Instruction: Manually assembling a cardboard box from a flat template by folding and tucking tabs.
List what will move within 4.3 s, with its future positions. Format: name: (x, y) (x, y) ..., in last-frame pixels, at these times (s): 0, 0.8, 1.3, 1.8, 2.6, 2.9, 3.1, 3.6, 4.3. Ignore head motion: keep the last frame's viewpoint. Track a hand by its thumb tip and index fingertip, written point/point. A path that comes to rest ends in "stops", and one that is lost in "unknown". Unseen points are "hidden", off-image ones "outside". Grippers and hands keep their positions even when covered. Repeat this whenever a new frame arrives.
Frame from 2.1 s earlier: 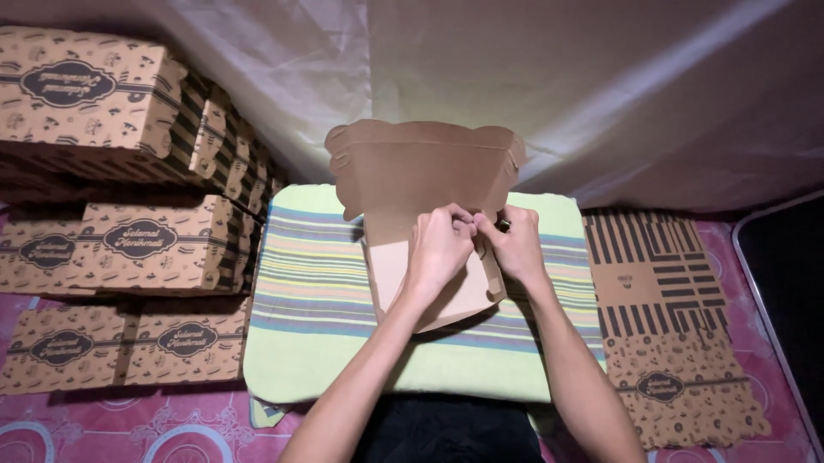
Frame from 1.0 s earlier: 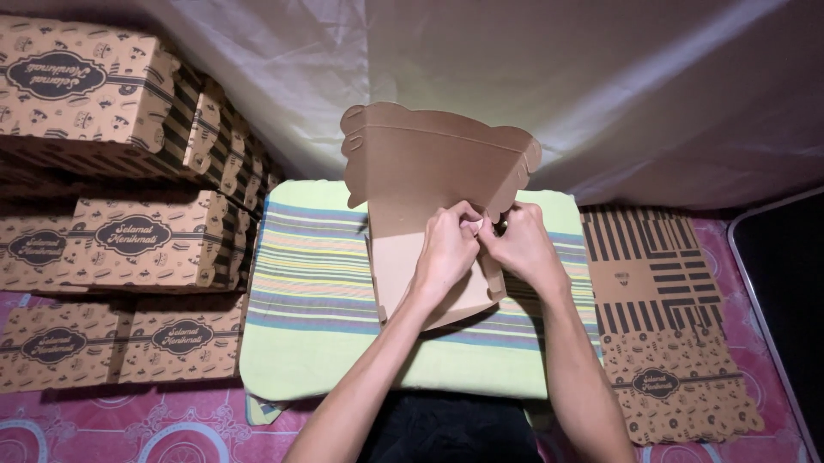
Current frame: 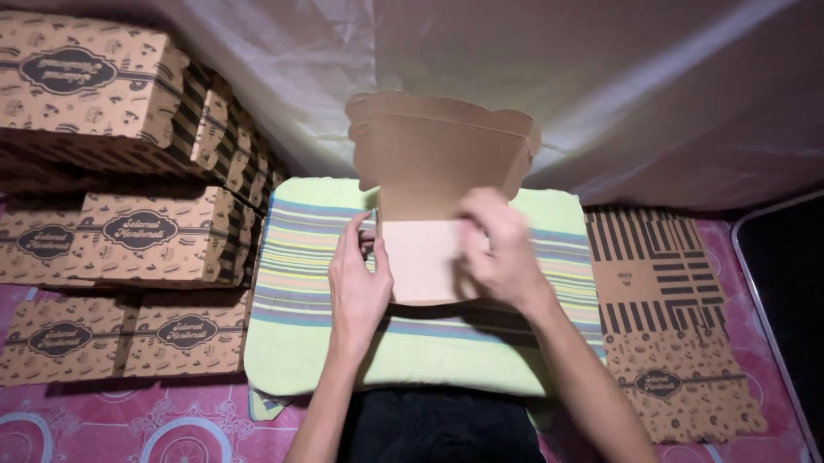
brown cardboard box with striped sides and scalloped lid: (435, 206) (453, 220) (455, 219) (457, 225) (453, 226) (451, 226) (455, 226) (461, 231) (459, 231)
left hand: (377, 242)/(369, 211) (379, 229)/(383, 202) (396, 241)/(392, 214) (394, 238)/(385, 222) (396, 243)/(389, 227) (396, 241)/(388, 225) (396, 244)/(389, 228) (404, 239)/(393, 231) (388, 247)/(386, 231)
right hand: (466, 223)/(457, 220) (395, 228)/(391, 234) (404, 220)/(392, 200) (400, 229)/(392, 223) (394, 233)/(388, 228) (395, 232)/(389, 230) (404, 234)/(393, 230) (405, 237)/(396, 237) (395, 236)/(394, 249)

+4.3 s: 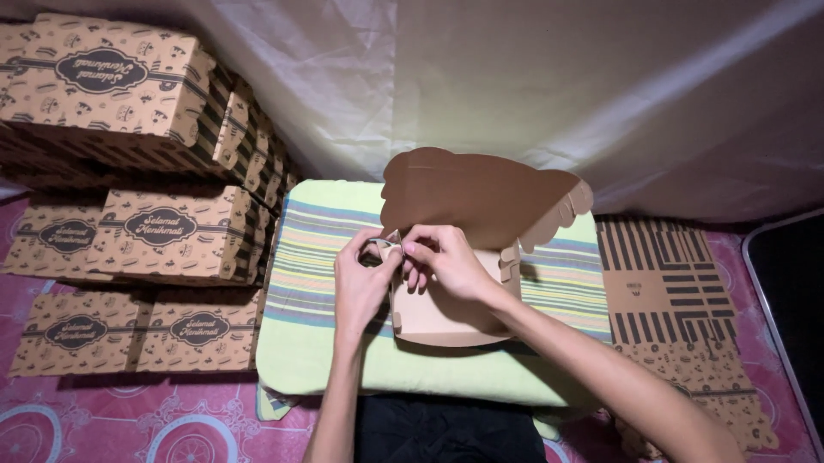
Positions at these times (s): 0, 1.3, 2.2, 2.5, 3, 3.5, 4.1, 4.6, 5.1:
left hand: (398, 255)/(396, 239) (399, 261)/(394, 268) (408, 261)/(392, 275) (401, 262)/(389, 274) (405, 268)/(372, 251) (407, 274)/(393, 223) (405, 265)/(385, 275) (398, 269)/(394, 280) (394, 254)/(370, 230)
right hand: (406, 245)/(404, 258) (400, 266)/(406, 265) (402, 257)/(415, 270) (405, 257)/(407, 273) (408, 254)/(409, 266) (406, 260)/(405, 266) (407, 256)/(406, 266) (399, 258)/(402, 267) (404, 259)/(409, 270)

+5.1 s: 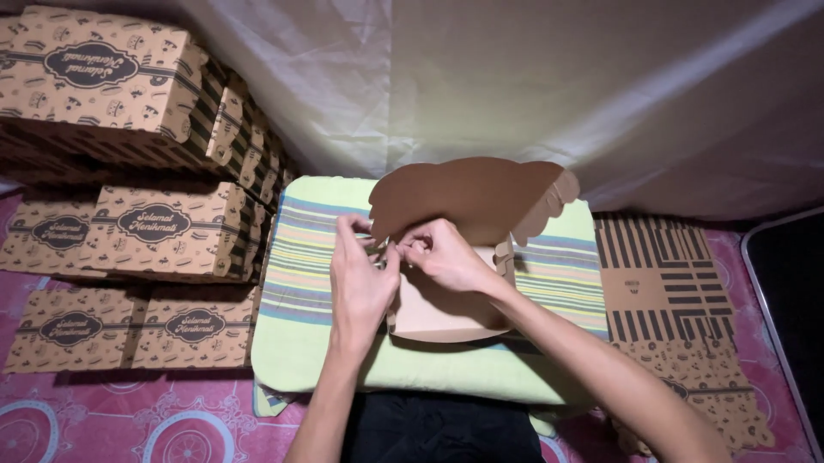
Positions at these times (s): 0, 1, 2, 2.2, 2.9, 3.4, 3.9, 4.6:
brown cardboard box with striped sides and scalloped lid: (458, 243) (426, 236) (411, 219) (407, 227) (454, 229) (455, 231) (451, 236) (451, 237)
left hand: (391, 250)/(366, 225) (372, 255)/(365, 236) (410, 259)/(398, 289) (412, 261)/(400, 292) (360, 278)/(364, 255) (398, 279)/(383, 241) (453, 302)/(439, 253) (382, 311)/(402, 289)
right hand: (401, 254)/(405, 266) (438, 273)/(442, 269) (469, 278)/(529, 210) (477, 265)/(545, 196) (456, 187)/(474, 139) (531, 262)/(549, 226) (445, 307)/(463, 254) (533, 301)/(504, 276)

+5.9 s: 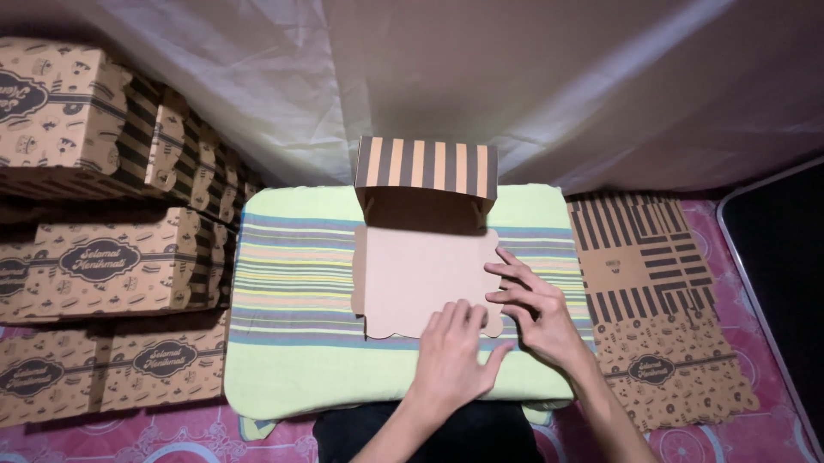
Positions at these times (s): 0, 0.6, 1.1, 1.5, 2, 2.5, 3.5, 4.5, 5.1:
brown cardboard box with striped sides and scalloped lid: (426, 237) (426, 236) (425, 233) (426, 233) (422, 223) (427, 218) (427, 223) stops
left hand: (507, 341)/(483, 326) (488, 323)/(485, 320) (395, 336)/(392, 311) (395, 326)/(394, 314) (390, 301)/(389, 306) (394, 291)/(370, 292) (354, 318)/(362, 315) (382, 313)/(382, 282) (389, 310)/(382, 288)
right hand: (511, 311)/(488, 306) (498, 329)/(476, 302) (486, 315)/(478, 295) (485, 325)/(474, 296) (485, 291)/(477, 300) (477, 278)/(478, 278) (511, 299)/(508, 303) (492, 303)/(487, 290) (495, 303)/(485, 283)

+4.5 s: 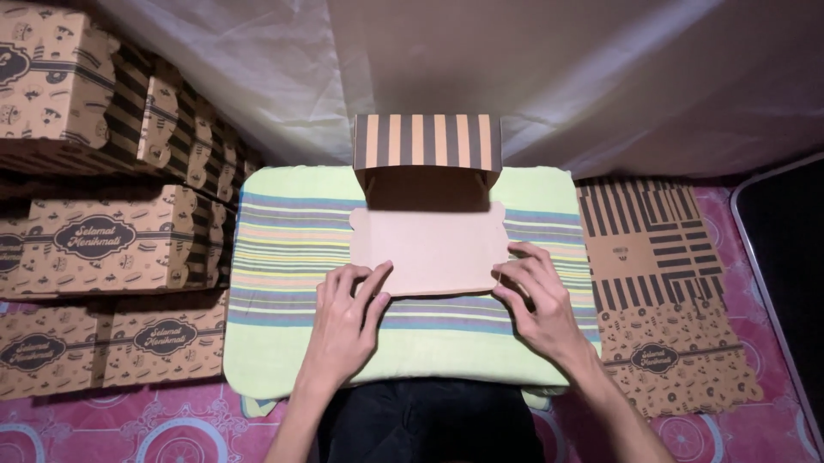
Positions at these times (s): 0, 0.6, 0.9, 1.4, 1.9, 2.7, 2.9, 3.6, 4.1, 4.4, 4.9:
left hand: (386, 295)/(386, 264) (392, 293)/(386, 270) (387, 287)/(383, 264) (372, 291)/(370, 252) (381, 286)/(365, 247) (387, 286)/(364, 244) (388, 287)/(365, 245) (387, 289)/(366, 245) (382, 288)/(380, 263) (386, 288)/(386, 262) (398, 295)/(384, 277)
right hand: (498, 288)/(492, 275) (500, 288)/(491, 267) (414, 302)/(383, 284) (408, 294)/(379, 279) (393, 296)/(385, 281) (398, 295)/(383, 284) (394, 297)/(383, 287) (400, 300)/(383, 292) (406, 306)/(388, 295) (408, 285)/(389, 281) (401, 295)/(388, 284)

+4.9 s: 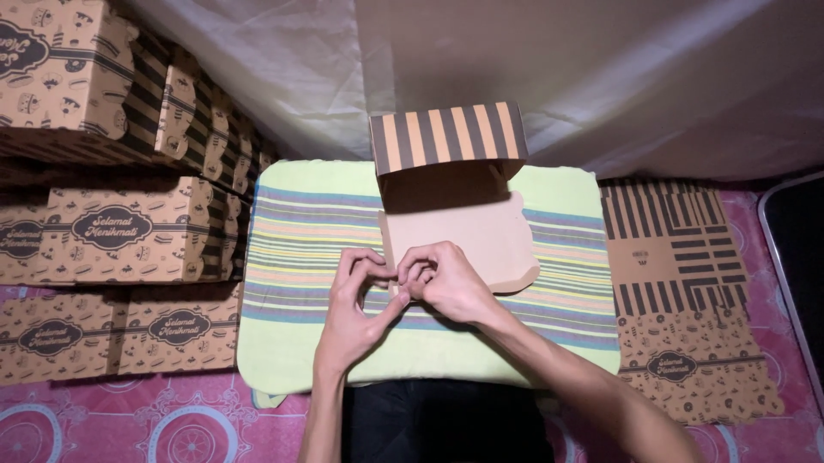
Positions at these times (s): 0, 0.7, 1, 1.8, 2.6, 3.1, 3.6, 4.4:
brown cardboard box with striped sides and scalloped lid: (453, 202) (456, 203) (451, 198) (439, 207) (441, 198) (439, 200) (442, 207) (436, 206)
left hand: (409, 296)/(395, 277) (408, 301)/(402, 286) (420, 298)/(415, 290) (391, 297)/(395, 271) (401, 300)/(397, 293) (405, 301)/(396, 295) (411, 290)/(408, 284) (486, 300)/(486, 288)
right hand: (411, 295)/(398, 284) (421, 297)/(407, 293) (434, 300)/(419, 244) (527, 266)/(517, 254) (404, 293)/(408, 302) (412, 295)/(408, 305) (526, 256)/(520, 243) (504, 277)/(497, 262)

